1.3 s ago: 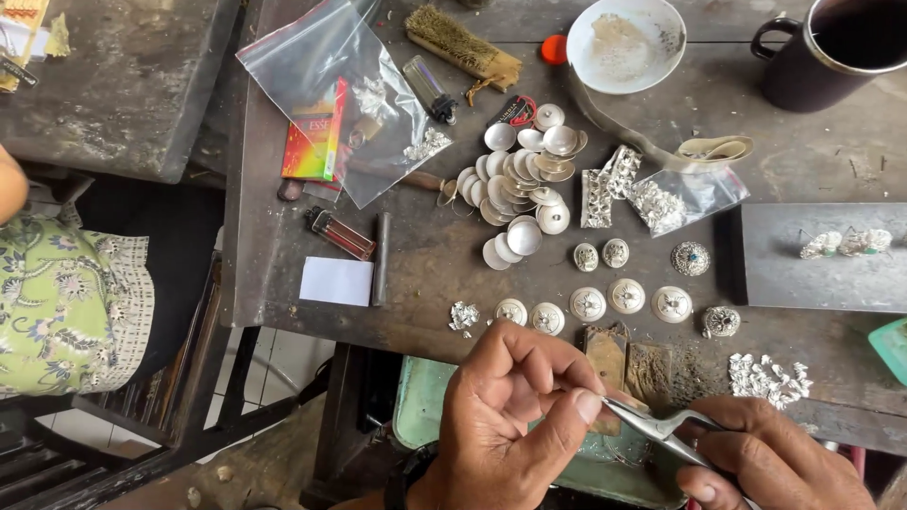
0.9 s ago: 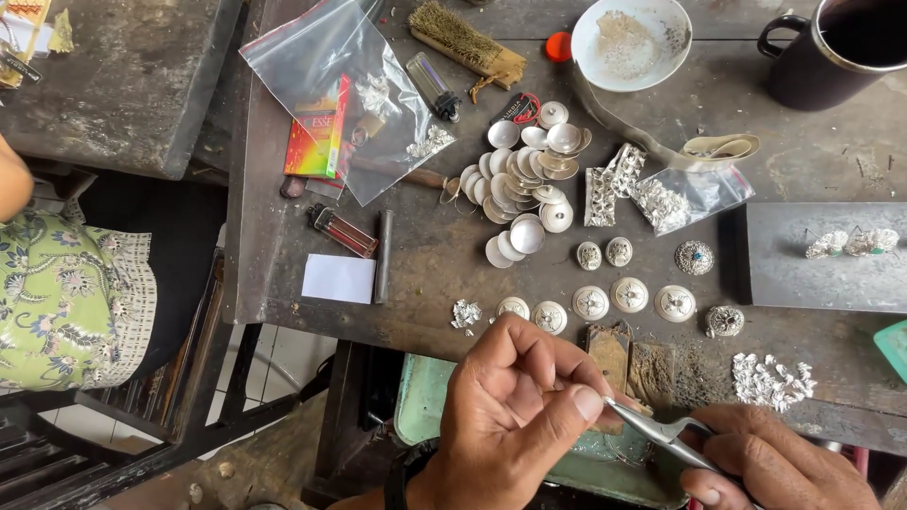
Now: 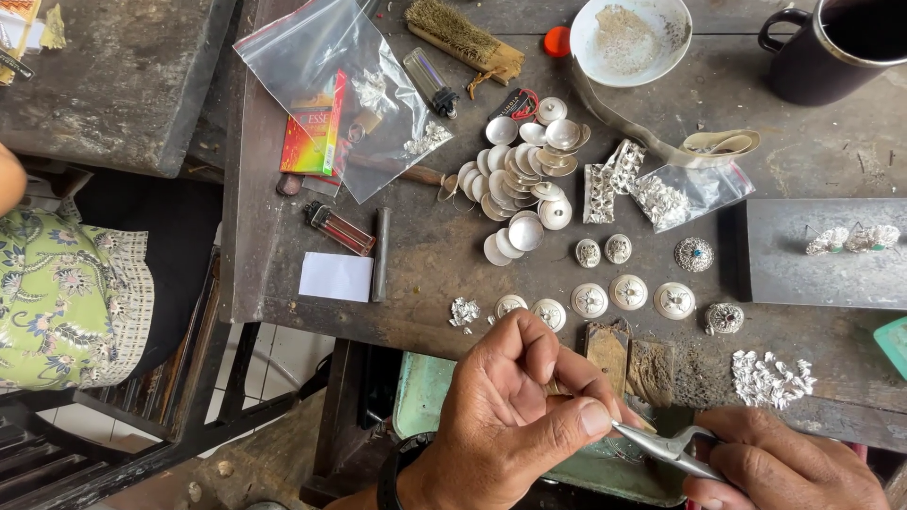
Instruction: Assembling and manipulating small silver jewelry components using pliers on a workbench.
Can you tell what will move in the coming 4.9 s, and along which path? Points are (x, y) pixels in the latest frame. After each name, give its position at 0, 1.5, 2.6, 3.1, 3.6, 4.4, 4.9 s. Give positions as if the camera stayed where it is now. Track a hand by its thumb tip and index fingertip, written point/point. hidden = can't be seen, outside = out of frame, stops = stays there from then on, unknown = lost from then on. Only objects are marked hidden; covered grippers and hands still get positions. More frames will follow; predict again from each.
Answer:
steel needle-nose pliers: (677, 452) hidden (748, 349) (815, 508) outside (672, 435) (673, 443)
left hand: (607, 411)/(542, 380) (499, 312)/(481, 324) (642, 416)/(619, 438) (671, 461)/(626, 444) (672, 487)/(606, 447) (576, 397)/(530, 396) (575, 402)/(531, 389)
right hand: (689, 465)/(707, 469) outside (769, 382)/(799, 388) (748, 469)/outside outside (688, 447)/(693, 456) (682, 460)/(698, 459)

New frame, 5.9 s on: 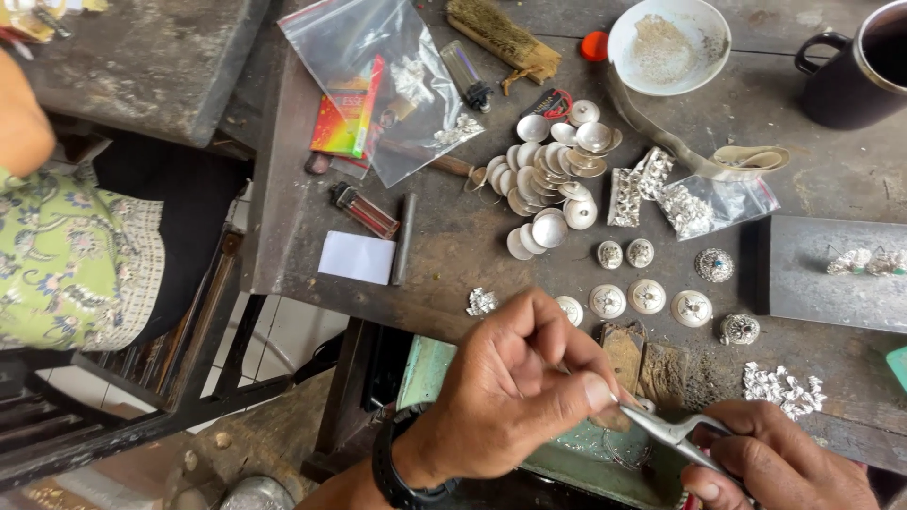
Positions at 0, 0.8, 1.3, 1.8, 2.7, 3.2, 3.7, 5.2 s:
steel needle-nose pliers: (683, 438) (837, 375) outside outside (893, 385) (845, 387) (774, 368) (752, 437)
left hand: (601, 385)/(548, 362) (443, 294)/(437, 282) (470, 281)/(441, 291) (593, 323)/(562, 347) (681, 412)/(637, 427) (671, 409)/(634, 428) (680, 417)/(642, 438) (674, 408)/(626, 394)
right hand: (691, 458)/(700, 458) (830, 403)/(813, 384) outside/(871, 400) outside (868, 415)/(893, 407) (846, 405)/(881, 413) (812, 387)/(834, 403) (753, 475)/(728, 470)

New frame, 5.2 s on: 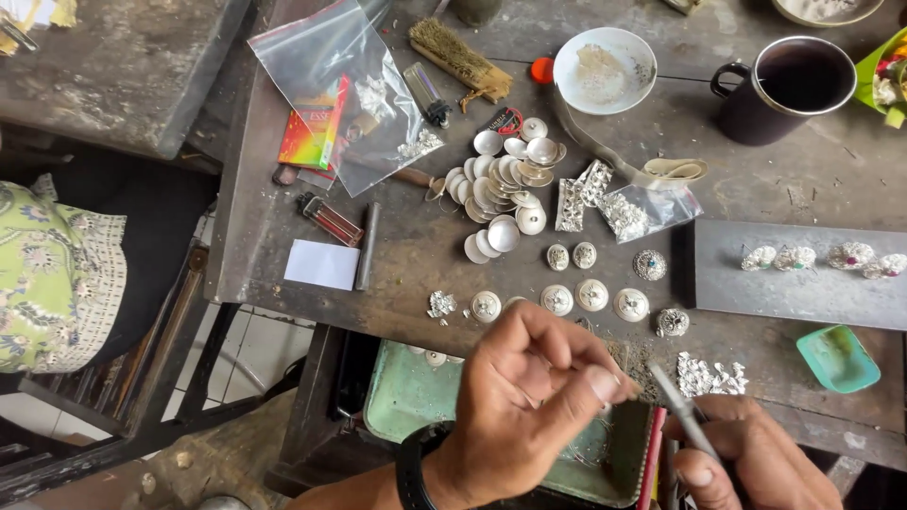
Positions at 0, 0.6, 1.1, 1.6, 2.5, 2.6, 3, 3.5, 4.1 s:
steel needle-nose pliers: (683, 414) (656, 416) (656, 421) (654, 420) (695, 412) (719, 408) (777, 400) outside (722, 390)
left hand: (604, 380)/(565, 370) (587, 362)/(536, 354) (580, 358)/(536, 353) (590, 368)/(538, 352) (460, 301)/(443, 301) (425, 296)/(425, 296) (414, 294)/(416, 289) (571, 338)/(550, 346) (632, 396)/(606, 403)
right hand: (683, 445)/(666, 447) (661, 444)/(666, 436) (665, 449)/(664, 431) (663, 449)/(665, 445) (704, 427)/(699, 438) (712, 439)/(713, 405) (733, 409)/(720, 385) (801, 401)/(871, 449) (747, 408)/(767, 415)

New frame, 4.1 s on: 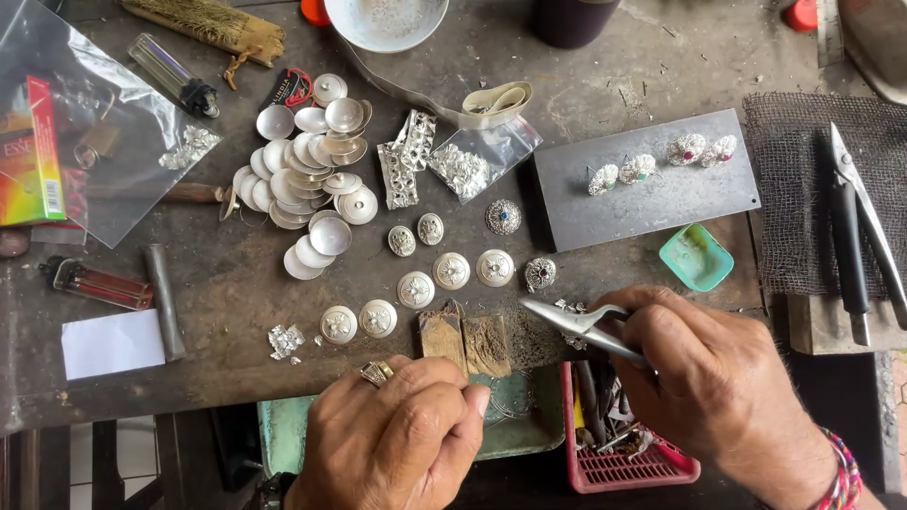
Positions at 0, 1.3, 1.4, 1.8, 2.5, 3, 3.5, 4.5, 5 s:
steel needle-nose pliers: (590, 327) (540, 390) (535, 381) (533, 376) (530, 382) (533, 392) (537, 401) (605, 332) (800, 323)
tiny silver piece: hidden hidden hidden (442, 374) (443, 374) (450, 387) (456, 402) hidden hidden
left hand: (483, 390)/(455, 411) (387, 403)/(343, 414) (372, 400)/(327, 412) (370, 406)/(323, 420) (384, 401)/(333, 402) (400, 409)/(340, 398) (411, 423)/(343, 401) (198, 359)/(188, 366) (298, 342)/(259, 383)
right hand: (616, 337)/(633, 341) (545, 431)/(561, 404) (545, 422)/(556, 390) (544, 412)/(552, 383) (539, 416)/(553, 396) (540, 416)/(560, 404) (544, 417)/(560, 411) (602, 349)/(613, 373) (703, 350)/(734, 368)

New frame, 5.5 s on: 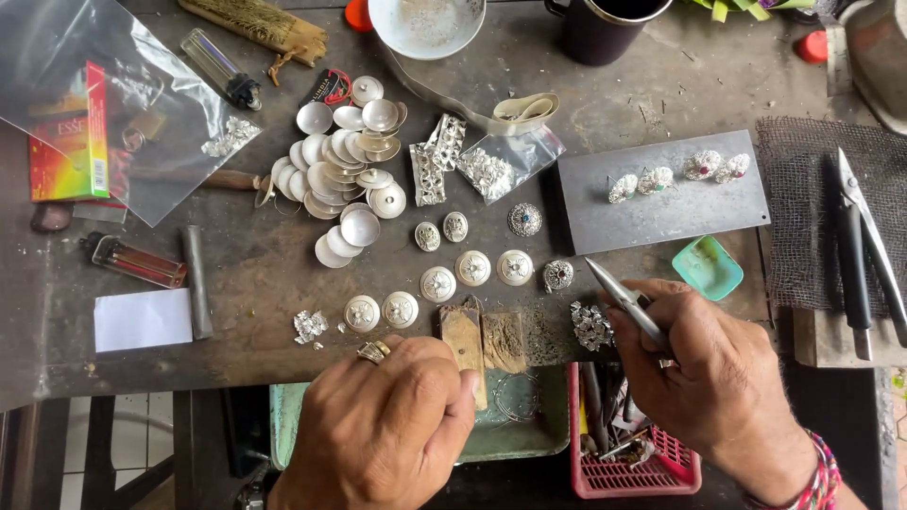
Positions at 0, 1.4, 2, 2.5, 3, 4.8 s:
steel needle-nose pliers: (633, 307) (625, 468) (564, 370) (542, 385) (550, 390) hidden
left hand: (467, 366)/(444, 393) (526, 413)/(454, 408) (442, 378)/(395, 388) (426, 379)/(380, 392) (429, 391)/(380, 388) (233, 327)/(201, 336)
right hand: (620, 318)/(650, 324) (555, 440)/(554, 397) (565, 411)/(565, 384) (550, 421)/(563, 402) (557, 422)/(569, 403) unknown

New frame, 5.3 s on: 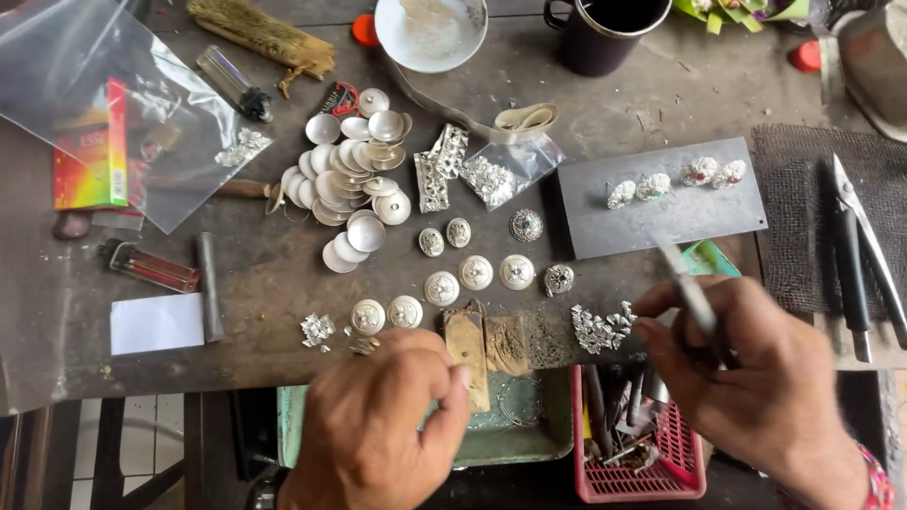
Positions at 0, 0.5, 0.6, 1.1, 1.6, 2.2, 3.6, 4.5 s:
steel needle-nose pliers: (694, 297) (615, 332) (607, 338) (604, 325) (721, 267) (632, 279) hidden (552, 377)
left hand: (458, 360)/(433, 401) (503, 384)/(485, 415) (503, 385)/(485, 416) (508, 391)/(491, 416) (513, 385)/(487, 422) (514, 390)/(488, 419) (534, 403)/(472, 410) (439, 374)/(398, 391)
right hand: (645, 327)/(680, 328) (613, 348)/(647, 356) (607, 354)/(642, 361) (607, 346)/(635, 345) (666, 296)/(718, 318) (640, 302)/(669, 306) (549, 376)/(539, 374) (570, 411)/(573, 386)

